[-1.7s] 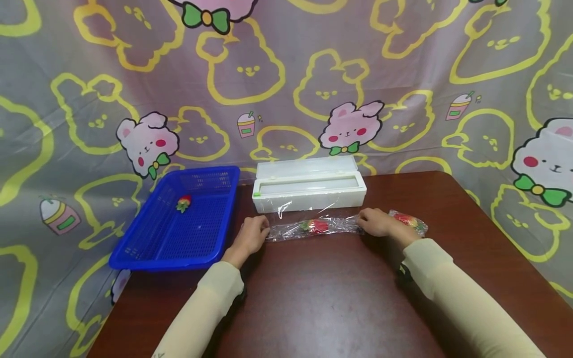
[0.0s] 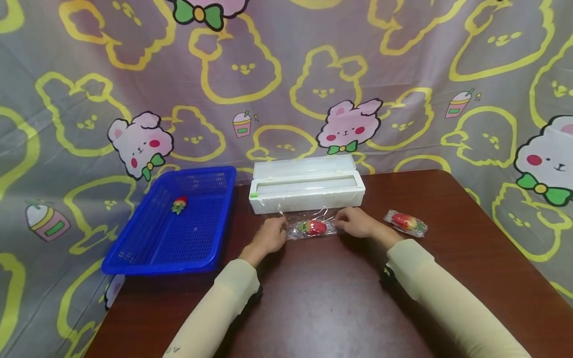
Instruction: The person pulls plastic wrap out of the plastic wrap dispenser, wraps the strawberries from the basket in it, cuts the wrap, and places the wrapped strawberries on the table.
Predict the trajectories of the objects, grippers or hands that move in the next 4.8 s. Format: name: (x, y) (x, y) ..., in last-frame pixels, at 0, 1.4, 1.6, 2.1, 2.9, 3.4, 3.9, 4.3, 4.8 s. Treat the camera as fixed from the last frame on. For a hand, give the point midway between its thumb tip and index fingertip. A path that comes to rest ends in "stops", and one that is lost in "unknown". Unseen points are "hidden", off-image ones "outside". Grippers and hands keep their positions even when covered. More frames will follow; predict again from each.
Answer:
clear plastic wrap sheet: (312, 226) (309, 226) (309, 226) (309, 226) (308, 227) (310, 225) (283, 226) (282, 226) (289, 225)
left hand: (284, 231) (264, 237) (263, 237) (260, 238) (257, 230) (264, 215) stops
right hand: (336, 225) (351, 225) (351, 225) (354, 225) (351, 218) (303, 198) (252, 196) (258, 201) (272, 198)

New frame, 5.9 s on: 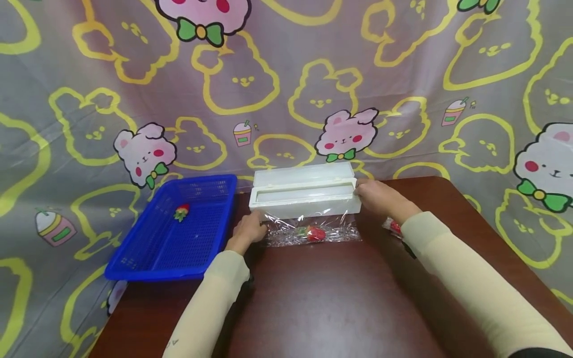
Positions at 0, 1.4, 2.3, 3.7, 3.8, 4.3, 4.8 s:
red strawberry with green leaves: (313, 235) (313, 234) (317, 242) (318, 257) (318, 257) (321, 257) (322, 250)
clear plastic wrap sheet: (312, 230) (313, 231) (314, 239) (313, 247) (313, 247) (316, 249) (318, 247)
left hand: (262, 226) (267, 243) (266, 254) (266, 267) (266, 266) (266, 259) (268, 248)
right hand: (357, 197) (356, 237) (362, 248) (362, 262) (363, 262) (368, 260) (366, 247)

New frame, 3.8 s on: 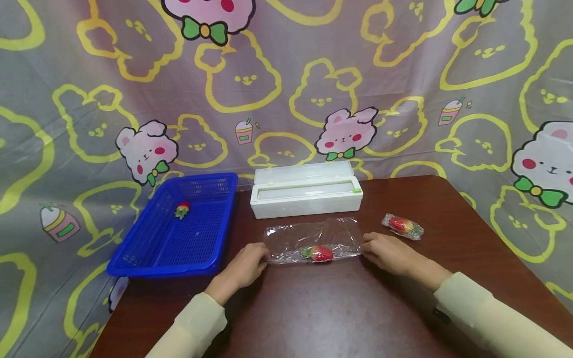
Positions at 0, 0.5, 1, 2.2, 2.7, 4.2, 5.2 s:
red strawberry with green leaves: (319, 254) (321, 253) (322, 247) (320, 243) (322, 248) (320, 237) (315, 238)
left hand: (267, 262) (268, 256) (270, 245) (274, 252) (272, 250) (273, 234) (297, 240)
right hand: (363, 258) (368, 256) (366, 244) (357, 243) (365, 249) (361, 230) (317, 240)

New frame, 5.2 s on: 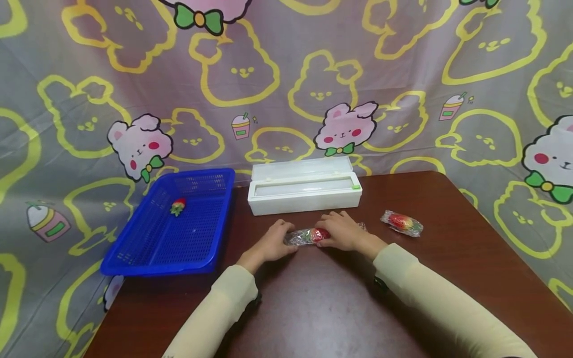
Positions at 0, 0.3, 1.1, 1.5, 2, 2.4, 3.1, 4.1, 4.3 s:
left hand: (296, 238) (294, 233) (301, 229) (303, 227) (306, 227) (307, 236) (303, 238) (308, 241) (309, 242)
right hand: (316, 238) (313, 235) (308, 233) (307, 235) (304, 236) (310, 244) (314, 235) (312, 237) (310, 239)

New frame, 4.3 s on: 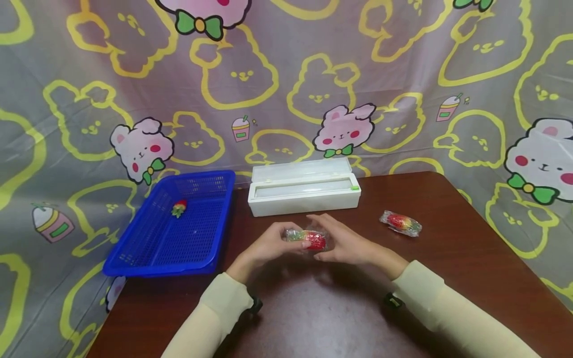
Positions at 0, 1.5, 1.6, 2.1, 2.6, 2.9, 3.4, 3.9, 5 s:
red strawberry with green leaves: (310, 240) (311, 242) (312, 242) (312, 230) (313, 236) (317, 238) (356, 235) (388, 230) (398, 225)
clear plastic wrap sheet: (307, 239) (309, 242) (310, 242) (311, 231) (314, 235) (315, 237) (354, 234) (385, 229) (395, 224)
left hand: (308, 241) (310, 245) (310, 243) (308, 234) (318, 242) (316, 236) (312, 235) (317, 224) (353, 198)
right hand: (309, 238) (312, 247) (313, 246) (321, 245) (314, 245) (315, 242) (355, 238) (390, 234) (398, 228)

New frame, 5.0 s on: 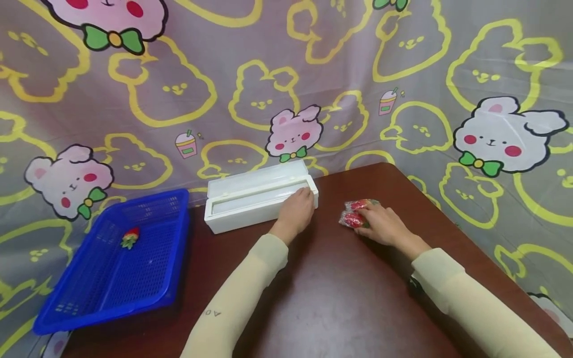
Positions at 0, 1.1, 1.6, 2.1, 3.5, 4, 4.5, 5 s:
clear plastic wrap sheet: (351, 220) (345, 219) (355, 221) (365, 223) (365, 223) hidden hidden hidden
green slide cutter on dispenser: (311, 191) (207, 209) (207, 211) (206, 213) hidden hidden hidden hidden
left hand: (309, 199) (216, 217) (220, 220) (246, 211) (235, 201) (233, 197) (224, 198) (220, 201)
right hand: (355, 223) (351, 214) (333, 214) (289, 208) (295, 189) (294, 185) (299, 184) (304, 185)

